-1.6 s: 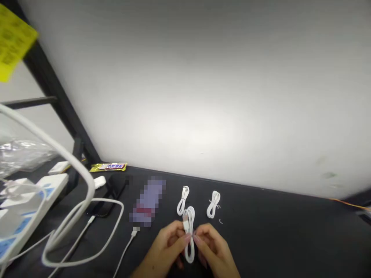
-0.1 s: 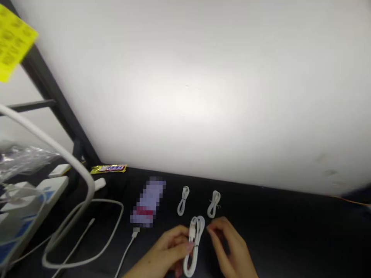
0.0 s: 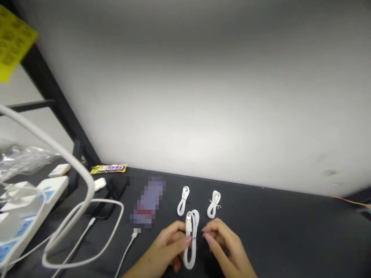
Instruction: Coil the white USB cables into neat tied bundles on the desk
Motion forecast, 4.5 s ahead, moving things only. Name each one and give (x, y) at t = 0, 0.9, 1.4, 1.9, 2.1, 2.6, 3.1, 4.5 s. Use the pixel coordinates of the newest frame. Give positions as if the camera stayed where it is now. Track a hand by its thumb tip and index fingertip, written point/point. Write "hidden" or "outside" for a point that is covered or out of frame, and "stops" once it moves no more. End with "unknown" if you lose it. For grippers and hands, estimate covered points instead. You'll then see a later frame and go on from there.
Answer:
white USB cable: (191, 239) (195, 249) (192, 239) (193, 239) (193, 240) (195, 246) (193, 252) (193, 237)
black twist tie: (195, 238) hidden hidden hidden hidden (200, 219) hidden hidden
left hand: (193, 237)/(194, 237) (197, 262)/(199, 242) (196, 243)/(198, 240) (194, 244)/(201, 240) (188, 246)/(199, 228) (187, 251)/(199, 229) (176, 232)/(182, 230) (189, 235)/(195, 225)
right hand: (207, 235)/(205, 237) (207, 234)/(205, 241) (206, 230)/(204, 231) (195, 238)/(194, 238) (194, 243)/(194, 243) (192, 254)/(195, 254) (199, 243)/(206, 241) (192, 243)/(185, 244)

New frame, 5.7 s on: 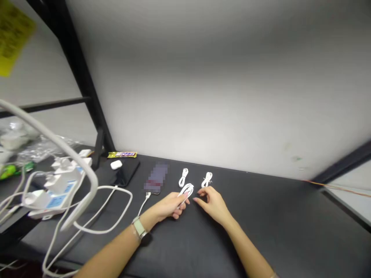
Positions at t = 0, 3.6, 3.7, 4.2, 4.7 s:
white USB cable: (185, 194) (198, 189) (198, 193) (197, 196) (191, 192)
left hand: (189, 192)/(189, 203) (200, 190)/(202, 199) (201, 192)/(203, 201) (200, 203)/(199, 206) (201, 207)/(195, 203)
right hand: (197, 196)/(199, 195) (213, 207)/(210, 206) (207, 198)/(204, 197) (201, 205)/(194, 203) (199, 205)/(196, 203)

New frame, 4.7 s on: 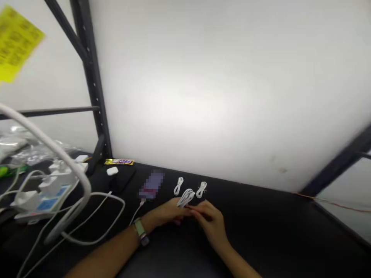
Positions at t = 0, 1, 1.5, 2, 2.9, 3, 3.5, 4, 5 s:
white USB cable: (185, 198) (185, 196) (190, 200) (190, 200) (191, 205) stops
left hand: (194, 212)/(189, 210) (193, 200)/(190, 205) (189, 195)/(190, 210) (186, 194)/(187, 210) (188, 197)/(193, 213) (189, 199)/(192, 215) (192, 201)/(195, 216) (191, 201)/(192, 215) (194, 206)/(195, 208)
right hand: (193, 211)/(190, 209) (200, 206)/(198, 209) (190, 207)/(189, 209) (189, 207)/(189, 213) (191, 211)/(189, 207) (192, 213)/(188, 202) (192, 215)/(189, 214) (192, 212)/(188, 208) (197, 211)/(192, 212)

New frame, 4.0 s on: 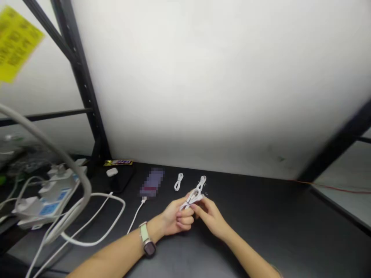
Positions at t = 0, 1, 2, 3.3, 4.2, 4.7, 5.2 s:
white USB cable: (191, 200) (191, 202) (202, 210) (193, 201) (189, 198) (191, 200) (189, 190)
black twist tie: (188, 204) hidden hidden (193, 201) (190, 197) (192, 198) (189, 190)
left hand: (190, 194)/(192, 207) (194, 198)/(194, 200) (192, 204)/(202, 205) (195, 203)/(196, 196) (190, 196)/(190, 196) (191, 196)/(194, 199) (177, 195)/(177, 189)
right hand: (192, 205)/(188, 201) (196, 204)/(193, 205) (198, 201)/(204, 208) (197, 199)/(198, 205) (189, 213)/(186, 206) (189, 213)/(189, 211) (195, 203)/(192, 198)

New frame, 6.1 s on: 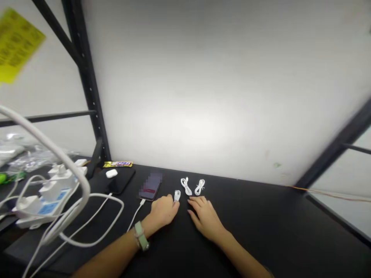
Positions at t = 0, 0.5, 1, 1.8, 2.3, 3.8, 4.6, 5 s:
white USB cable: (177, 198) (188, 197) (190, 200) (189, 204) (187, 202) (190, 203) stops
black twist tie: (181, 196) (188, 200) (188, 203) (190, 205) (188, 202) (190, 205) stops
left hand: (177, 200)/(172, 205) (186, 200)/(185, 205) (189, 201)/(190, 206) (188, 201)/(188, 207) (187, 197)/(186, 205) (188, 200)/(188, 207) (189, 199)/(192, 203) (188, 198)/(192, 201)
right hand: (191, 210)/(187, 203) (192, 200)/(189, 207) (189, 207)/(191, 209) (191, 208)/(193, 210) (190, 206)/(191, 204) (192, 206)/(191, 212) (192, 202)/(194, 206) (191, 202)/(192, 206)

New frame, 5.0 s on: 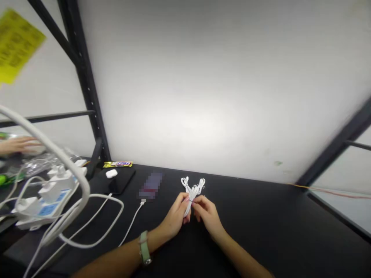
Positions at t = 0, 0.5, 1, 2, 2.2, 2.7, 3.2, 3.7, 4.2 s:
white USB cable: (191, 201) (191, 200) (196, 208) (193, 205) (192, 201) (193, 205) stops
left hand: (189, 197)/(193, 200) (193, 203)/(193, 198) (201, 215)/(196, 219) (192, 202)/(194, 205) (189, 201)/(193, 205) (187, 205)/(199, 196) (188, 206)/(199, 197) (187, 201)/(193, 195) (167, 182)/(169, 181)
right hand: (191, 201)/(192, 205) (193, 201)/(192, 204) (202, 193)/(200, 193) (194, 201)/(194, 202) (195, 203)/(194, 201) (198, 206)/(195, 203) (198, 206)/(195, 203) (195, 203)/(193, 202) (222, 184)/(222, 186)

